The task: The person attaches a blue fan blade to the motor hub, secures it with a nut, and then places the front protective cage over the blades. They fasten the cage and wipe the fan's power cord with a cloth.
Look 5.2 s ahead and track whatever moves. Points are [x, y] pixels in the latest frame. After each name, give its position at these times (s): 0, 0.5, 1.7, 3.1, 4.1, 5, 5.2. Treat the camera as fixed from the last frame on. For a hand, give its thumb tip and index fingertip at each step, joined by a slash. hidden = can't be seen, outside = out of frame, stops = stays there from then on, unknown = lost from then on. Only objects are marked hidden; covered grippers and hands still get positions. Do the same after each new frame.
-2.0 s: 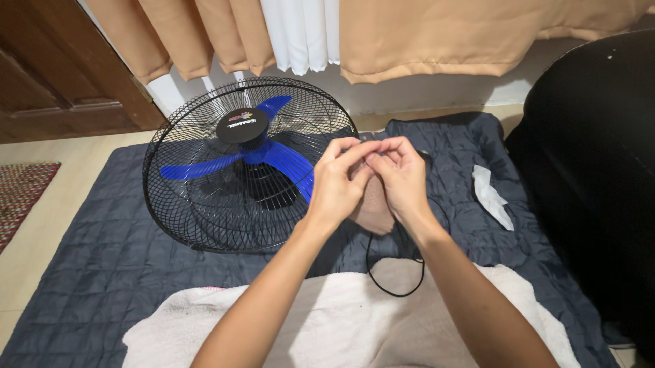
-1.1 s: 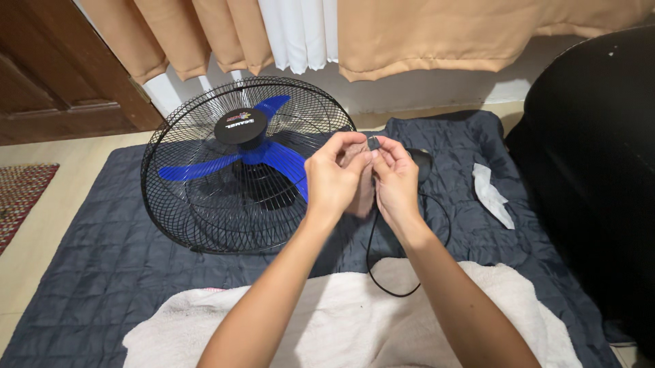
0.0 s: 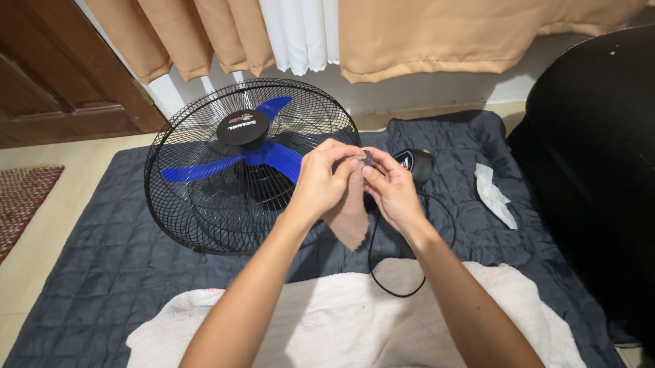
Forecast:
right hand: [367, 169]/[363, 150] [381, 156]/[367, 143] [380, 151]/[380, 149] [377, 152]/[364, 152] [375, 150]/[363, 153] stops

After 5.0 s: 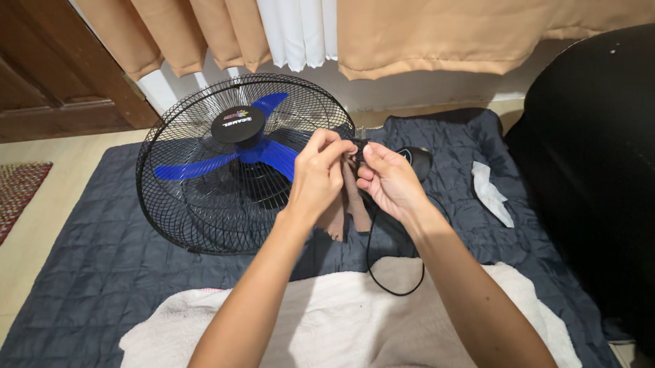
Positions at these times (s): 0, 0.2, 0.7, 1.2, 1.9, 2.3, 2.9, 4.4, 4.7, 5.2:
pinkish-brown cloth: [346, 200] [347, 202] [347, 204] [347, 209] [351, 207] [350, 208] [336, 192] [351, 252] stops
black power plug with cord: [359, 149] [361, 148] [362, 148] [362, 148] [361, 152] [362, 153] [363, 151] [399, 134] hidden hidden
left hand: [340, 155]/[353, 145] [340, 157]/[355, 147] [341, 157]/[354, 144] [342, 166]/[355, 150] [347, 156]/[357, 144] [347, 154]/[358, 146] [325, 148]/[331, 139] [282, 167]/[287, 159] [226, 165]/[222, 149] [212, 170]/[199, 153]
right hand: [369, 146]/[359, 149] [368, 147]/[359, 149] [370, 146]/[359, 151] [369, 149]/[359, 152] [369, 151]/[356, 153] [370, 152]/[357, 155] [373, 153]/[362, 151] [403, 144]/[405, 132] [370, 147]/[377, 129] [329, 159]/[335, 135]

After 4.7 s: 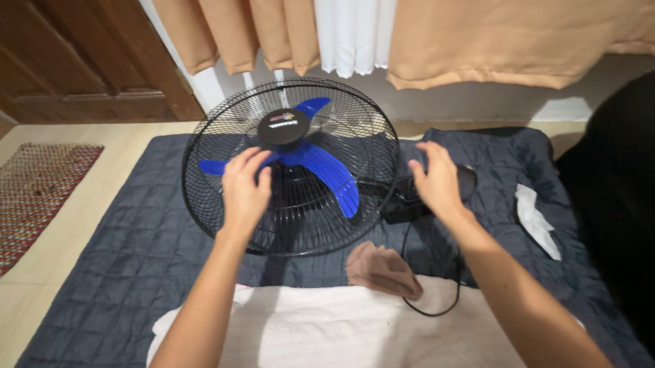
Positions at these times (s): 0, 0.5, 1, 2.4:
left hand: [268, 170]/[265, 153] [252, 173]/[241, 155] [257, 175]/[246, 155] [258, 176]/[247, 157]
right hand: [414, 162]/[422, 145] [369, 171]/[377, 147] [373, 174]/[381, 150] unknown

